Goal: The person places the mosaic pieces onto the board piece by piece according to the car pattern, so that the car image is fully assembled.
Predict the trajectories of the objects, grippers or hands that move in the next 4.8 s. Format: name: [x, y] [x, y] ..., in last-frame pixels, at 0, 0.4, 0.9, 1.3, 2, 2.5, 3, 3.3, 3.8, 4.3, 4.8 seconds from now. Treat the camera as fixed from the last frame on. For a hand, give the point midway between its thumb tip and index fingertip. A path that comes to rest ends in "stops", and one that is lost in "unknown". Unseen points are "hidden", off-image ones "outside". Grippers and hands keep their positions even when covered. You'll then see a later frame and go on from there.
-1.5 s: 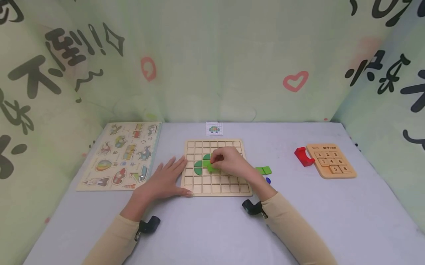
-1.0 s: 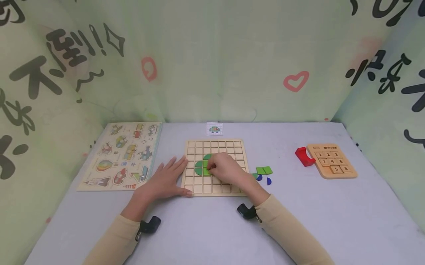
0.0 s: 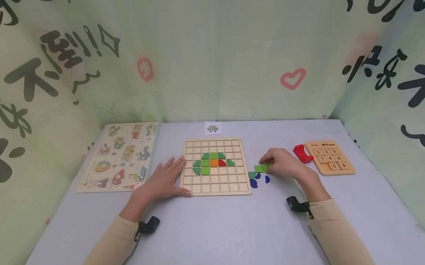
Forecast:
light green square tile: [266, 168] [261, 162] [222, 167] [214, 171] stops
light green square tile: [258, 169] [258, 169] [258, 169] [258, 169] [258, 169] [257, 169] [240, 163] [227, 167] [222, 170] stops
right hand: [266, 166] [264, 160] [229, 164] [219, 167] [246, 162] [261, 168] [247, 161] [233, 164] [231, 170] [253, 168] [257, 175]

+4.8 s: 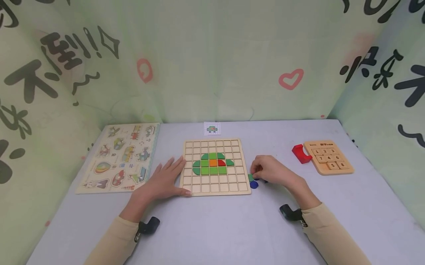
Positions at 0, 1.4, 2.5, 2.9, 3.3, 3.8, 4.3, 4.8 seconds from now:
dark green quarter-circle tile: [251, 177] [230, 169] stops
blue semicircle tile: hidden hidden [258, 181] [259, 181] [247, 175] [224, 178] stops
right hand: [257, 174] [236, 167] [260, 179] [263, 181] [250, 174] [229, 176] [230, 178] [261, 171]

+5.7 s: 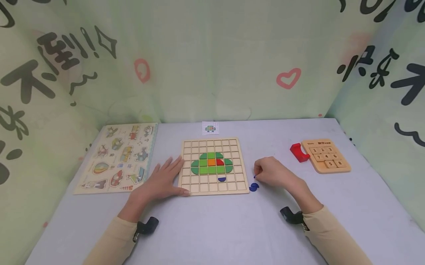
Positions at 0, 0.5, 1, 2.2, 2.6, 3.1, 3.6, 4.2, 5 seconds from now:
blue semicircle tile: [256, 177] [229, 172] [222, 176] stops
blue semicircle tile: [253, 189] [253, 189] [253, 189] [253, 189] [252, 187] [241, 183] [205, 177] stops
right hand: [261, 175] [235, 171] [226, 172] [255, 187] [258, 187] [246, 183] [212, 177] [212, 179] [259, 180]

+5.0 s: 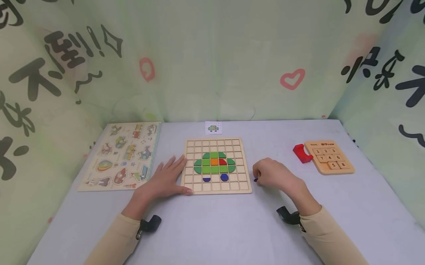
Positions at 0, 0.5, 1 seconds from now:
blue semicircle tile: [256, 180] [253, 178] [215, 173]
right hand: [261, 180] [257, 177] [222, 172]

